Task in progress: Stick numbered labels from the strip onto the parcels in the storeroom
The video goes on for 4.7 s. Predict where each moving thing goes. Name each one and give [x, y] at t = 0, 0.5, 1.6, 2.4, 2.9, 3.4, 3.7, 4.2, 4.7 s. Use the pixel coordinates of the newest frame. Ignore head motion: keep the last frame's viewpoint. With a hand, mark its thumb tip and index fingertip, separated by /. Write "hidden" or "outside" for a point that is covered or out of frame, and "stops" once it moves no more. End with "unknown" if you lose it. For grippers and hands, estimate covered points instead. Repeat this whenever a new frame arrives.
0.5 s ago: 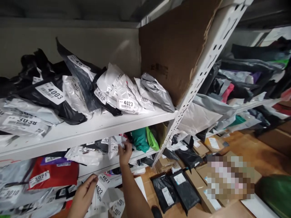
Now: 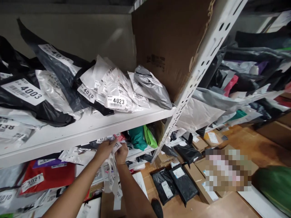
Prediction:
strip of numbered labels: [110, 171] [116, 168] [115, 163] [121, 162] [120, 159] [120, 161] [121, 163] [121, 162] [117, 171]
label 4021: [117, 146] [117, 148] [116, 152] [118, 148] [118, 147] [118, 148] [118, 148] [118, 149] [116, 155]
left hand: [116, 140]/[113, 149] [117, 140]/[115, 147] [116, 140]/[117, 143] [117, 138]/[118, 137] [117, 137]/[117, 140] [115, 138]/[116, 141] [114, 139]/[115, 141] [114, 140]/[116, 142] [113, 145]/[110, 149]
right hand: [115, 147]/[114, 147] [118, 137]/[117, 138] [114, 132]/[116, 134] [119, 132]/[118, 134] [119, 134]/[120, 138] [120, 133]/[119, 137] [118, 136]/[118, 135] [119, 137]/[119, 138] [116, 142]/[114, 135]

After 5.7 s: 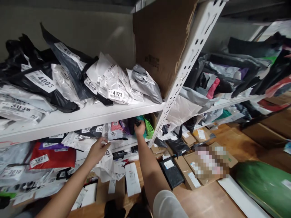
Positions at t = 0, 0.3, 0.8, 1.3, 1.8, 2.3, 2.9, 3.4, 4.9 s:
strip of numbered labels: [108, 163] [117, 166] [128, 157] [134, 149] [134, 145] [134, 144] [136, 142] [135, 142] [122, 168]
teal mailer bag: [139, 122] [136, 124] [137, 127] [135, 123] [134, 124] [132, 128] stops
label 4021: [108, 154] [118, 155] [131, 145] [140, 136] [137, 137] [141, 133] [144, 132] [144, 132] [139, 131]
left hand: [110, 142]/[106, 144] [120, 142]/[116, 146] [129, 139]/[126, 142] [138, 132]/[135, 124] [133, 127]/[129, 129] [135, 124]/[132, 120] [134, 124]/[132, 120] [135, 124]/[132, 120] [120, 157]/[124, 155]
right hand: [135, 124]/[137, 121] [130, 134]/[127, 129] [129, 148]/[129, 146] [138, 136]/[138, 137] [137, 137]/[139, 138] [142, 134]/[143, 137] [144, 133]/[145, 136] [145, 133]/[144, 135] [141, 139]/[138, 137]

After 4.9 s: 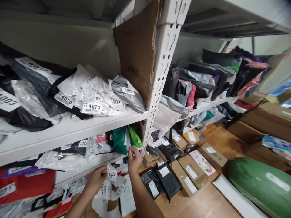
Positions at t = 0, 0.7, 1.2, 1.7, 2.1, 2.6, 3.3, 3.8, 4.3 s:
strip of numbered labels: [109, 187] [110, 192] [119, 178] [137, 170] [140, 164] [140, 170] [141, 170] [136, 163] [134, 162]
label 4021: [127, 140] [122, 144] [124, 144] [124, 144] [124, 144] [124, 144] hidden hidden hidden
label 4022: [112, 173] [114, 176] [123, 165] [141, 163] [140, 156] [145, 151] [142, 150] [138, 145] [133, 142]
left hand: [107, 173]/[112, 170] [109, 176]/[112, 174] [120, 165]/[122, 165] [135, 138]/[132, 133] [136, 148]/[136, 140] [142, 155]/[143, 148] [136, 144]/[140, 142] [128, 145]/[137, 141] [132, 141]/[132, 142]
right hand: [129, 149]/[126, 147] [117, 156]/[115, 153] [127, 156]/[124, 153] [142, 161]/[142, 162] [141, 150]/[141, 148] [143, 153]/[144, 149] [145, 147]/[141, 148] [139, 142]/[137, 142] [133, 140]/[133, 146]

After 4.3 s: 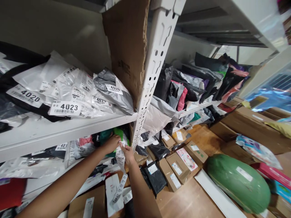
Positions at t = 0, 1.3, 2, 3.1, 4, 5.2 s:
strip of numbered labels: [121, 165] [114, 152] [116, 149] [118, 144] [122, 155] [106, 173]
lime green mailer bag: [121, 134] [123, 140] [120, 142] [110, 143] [114, 144] [115, 152]
left hand: [120, 142]/[120, 144] [118, 135]/[121, 136] [113, 139]/[115, 137] [118, 133]/[118, 135] [119, 133]/[119, 132] [86, 175]/[83, 176]
right hand: [121, 142]/[121, 148] [115, 136]/[115, 137] [119, 144]/[118, 150] [121, 136]/[119, 138] [125, 142]/[128, 151] [108, 169]/[108, 169]

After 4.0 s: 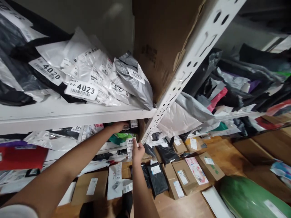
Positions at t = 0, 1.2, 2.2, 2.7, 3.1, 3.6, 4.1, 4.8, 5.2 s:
strip of numbered labels: [130, 149] [112, 160] [107, 165] [103, 171] [102, 170] [102, 168] [106, 163] [106, 161] [103, 161]
lime green mailer bag: [124, 136] [123, 144] stops
small black mailer bag: hidden [100, 156] [100, 149] [100, 148] [99, 149] [98, 151] [100, 149] [101, 147] [97, 147]
small purple mailer bag: hidden [92, 157] [91, 159] [91, 159] [91, 159] [94, 164] [92, 153] [93, 154] hidden
left hand: [129, 126]/[130, 125] [95, 157]/[92, 157] [102, 155]/[105, 150] [103, 158]/[105, 150] unknown
right hand: [135, 137]/[137, 147] [114, 157]/[114, 157] [105, 161]/[107, 161] [99, 165]/[97, 165] unknown

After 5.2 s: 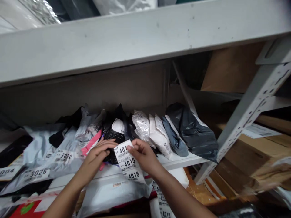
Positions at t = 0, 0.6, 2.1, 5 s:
strip of numbered labels: [130, 165] [115, 167] [134, 178] [135, 174]
small black mailer bag: [116, 133] [116, 133] [115, 135] [115, 140]
left hand: [109, 149]/[118, 150] [112, 142]/[111, 147] [127, 141]/[135, 134] [131, 137]/[129, 139]
right hand: [126, 146]/[128, 150] [111, 151]/[115, 155] [127, 145]/[129, 140] [132, 137]/[132, 144]

